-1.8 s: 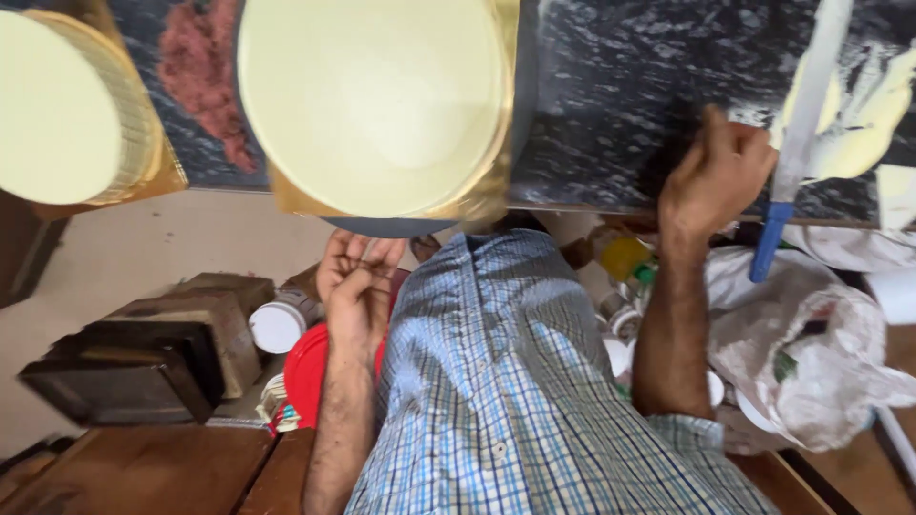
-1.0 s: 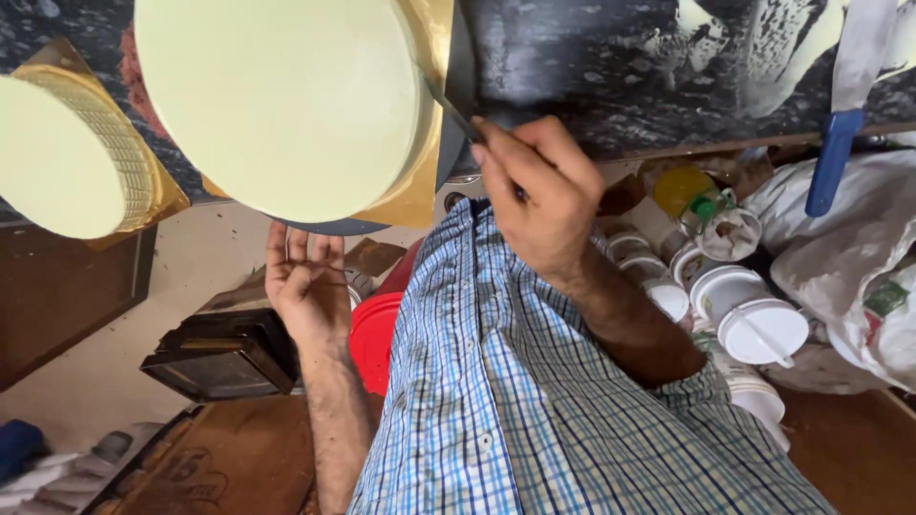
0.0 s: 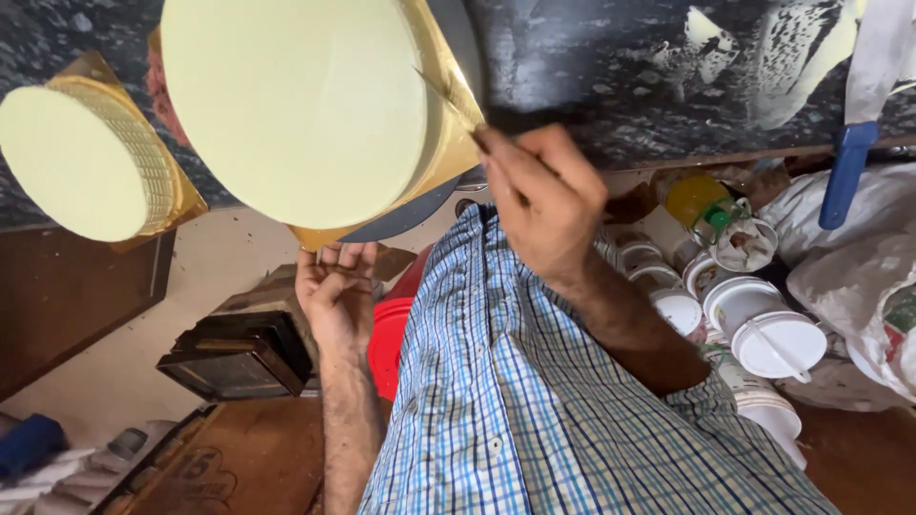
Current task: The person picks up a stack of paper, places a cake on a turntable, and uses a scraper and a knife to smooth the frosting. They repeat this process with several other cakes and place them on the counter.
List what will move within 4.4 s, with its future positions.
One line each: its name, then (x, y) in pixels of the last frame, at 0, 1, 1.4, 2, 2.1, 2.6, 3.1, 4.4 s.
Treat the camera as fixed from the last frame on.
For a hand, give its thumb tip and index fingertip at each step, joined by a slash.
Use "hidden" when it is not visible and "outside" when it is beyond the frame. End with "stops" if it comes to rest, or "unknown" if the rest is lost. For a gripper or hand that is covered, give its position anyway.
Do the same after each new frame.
black plastic scraper: (451, 104) (514, 83) (454, 107) (512, 62) (452, 109) (458, 104) (481, 97) (504, 102)
left hand: (347, 275)/(319, 225) (351, 273)/(314, 217) (346, 275)/(308, 217) (344, 277)/(301, 227) (348, 274)/(307, 228) (352, 273)/(311, 220) (349, 273)/(308, 216) (351, 276)/(313, 222)
right hand: (506, 137)/(508, 116) (518, 131)/(523, 127) (509, 139)/(513, 121) (519, 127)/(523, 114) (504, 137)/(507, 120) (507, 132)/(512, 115) (511, 132)/(512, 128) (513, 133)/(519, 136)

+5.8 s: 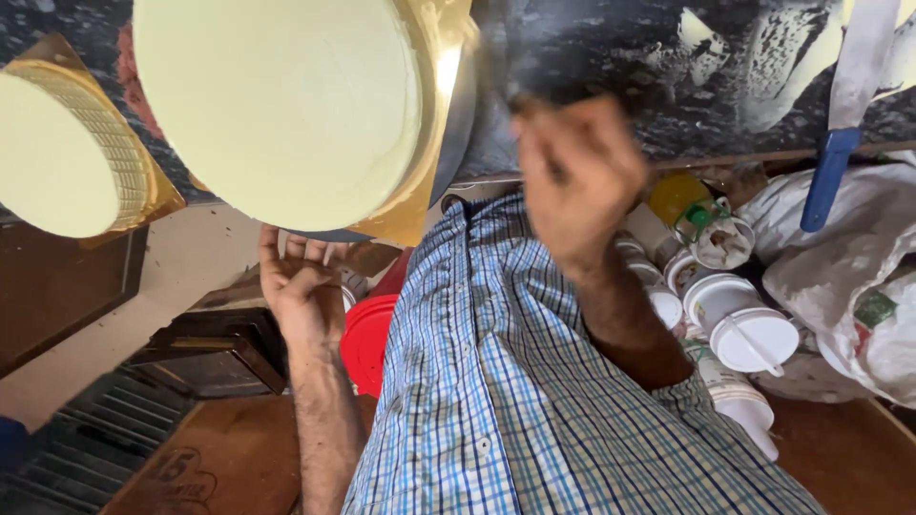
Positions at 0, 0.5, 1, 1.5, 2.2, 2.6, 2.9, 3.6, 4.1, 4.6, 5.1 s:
round pale yellow frosted cake on gold board: (286, 100) (286, 101) (289, 99) (289, 100) (288, 97) (358, 33) outside (77, 148) outside outside outside
round pale yellow cake with ridged sides on gold board: (66, 149) (66, 149) (66, 149) (66, 149) (66, 149) (66, 149) (66, 149) (66, 149) (66, 149) (61, 131) (72, 129)
dark grey cake turntable: (332, 134) (332, 132) (335, 132) (335, 132) (333, 129) outside stops
black plastic scraper: (497, 72) (494, 91) (459, 103) (446, 105) (450, 102) outside outside stops
left hand: (326, 269)/(283, 209) (330, 272)/(284, 217) (331, 272)/(291, 213) (336, 273)/(297, 213) (346, 265)/(328, 222) (232, 171)/(271, 178) (254, 119)/(279, 112) (46, 312)/(40, 276) outside outside outside
right hand: (512, 127)/(511, 121) (499, 128)/(506, 136) (498, 131)/(505, 133) (499, 139)/(503, 127) (494, 142)/(498, 128) (682, 8)/outside (672, 7)/outside (434, 67)/(433, 20) (112, 70)/(94, 46) (176, 187)/(173, 190) (185, 177)/(183, 174)

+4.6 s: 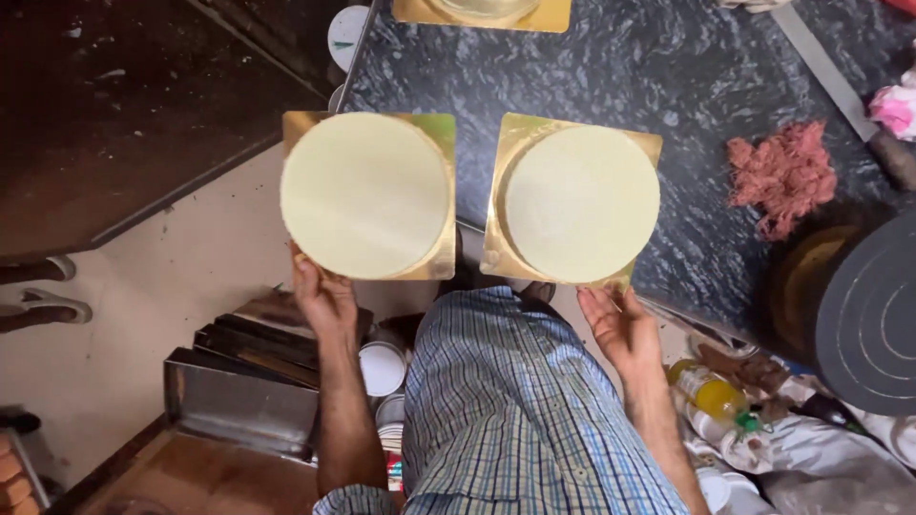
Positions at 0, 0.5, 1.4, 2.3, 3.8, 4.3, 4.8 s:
round pale yellow frosted cake on gold board: (368, 196) (404, 170) stops
round pale yellow cake with ridged sides on gold board: (578, 203) (581, 206) (554, 207) stops
round pale yellow cake with rough edges on gold board: (481, 10) (481, 10) outside outside (845, 299) (818, 288) (873, 314)
left hand: (302, 266)/(300, 241) (333, 227)/(343, 212) (390, 48)/outside outside (732, 330)/(725, 324) (698, 325)/(694, 316) (705, 340)/(701, 327)
right hand: (627, 291)/(605, 285) (641, 290)/(630, 284) (680, 351)/(677, 343) (696, 396)/(695, 389) outside outside (881, 378)/(905, 377)

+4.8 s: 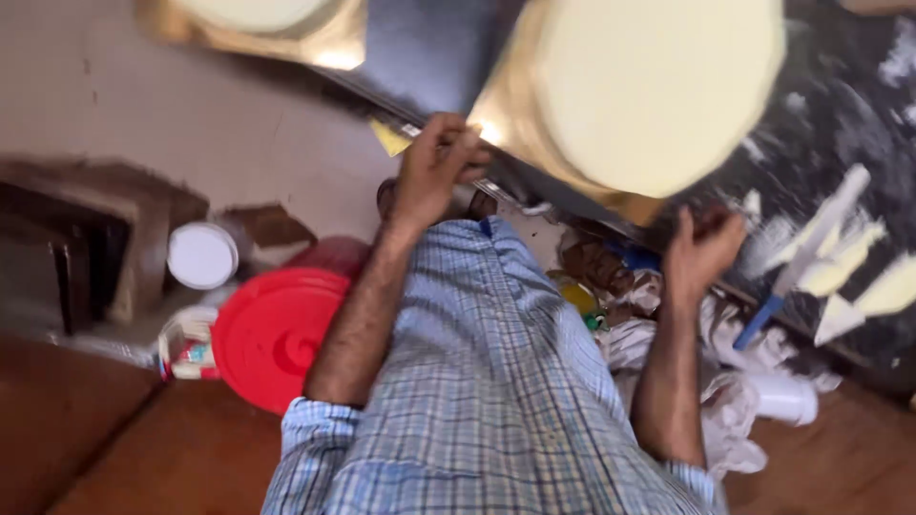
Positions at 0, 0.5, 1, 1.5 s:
left hand: (466, 135)/(470, 123) (325, 268)/(338, 262) (375, 308)/(367, 298) (504, 283)/(498, 276)
right hand: (673, 212)/(694, 210) (546, 187)/(544, 189) (516, 126)/(519, 134) (523, 281)/(522, 275)

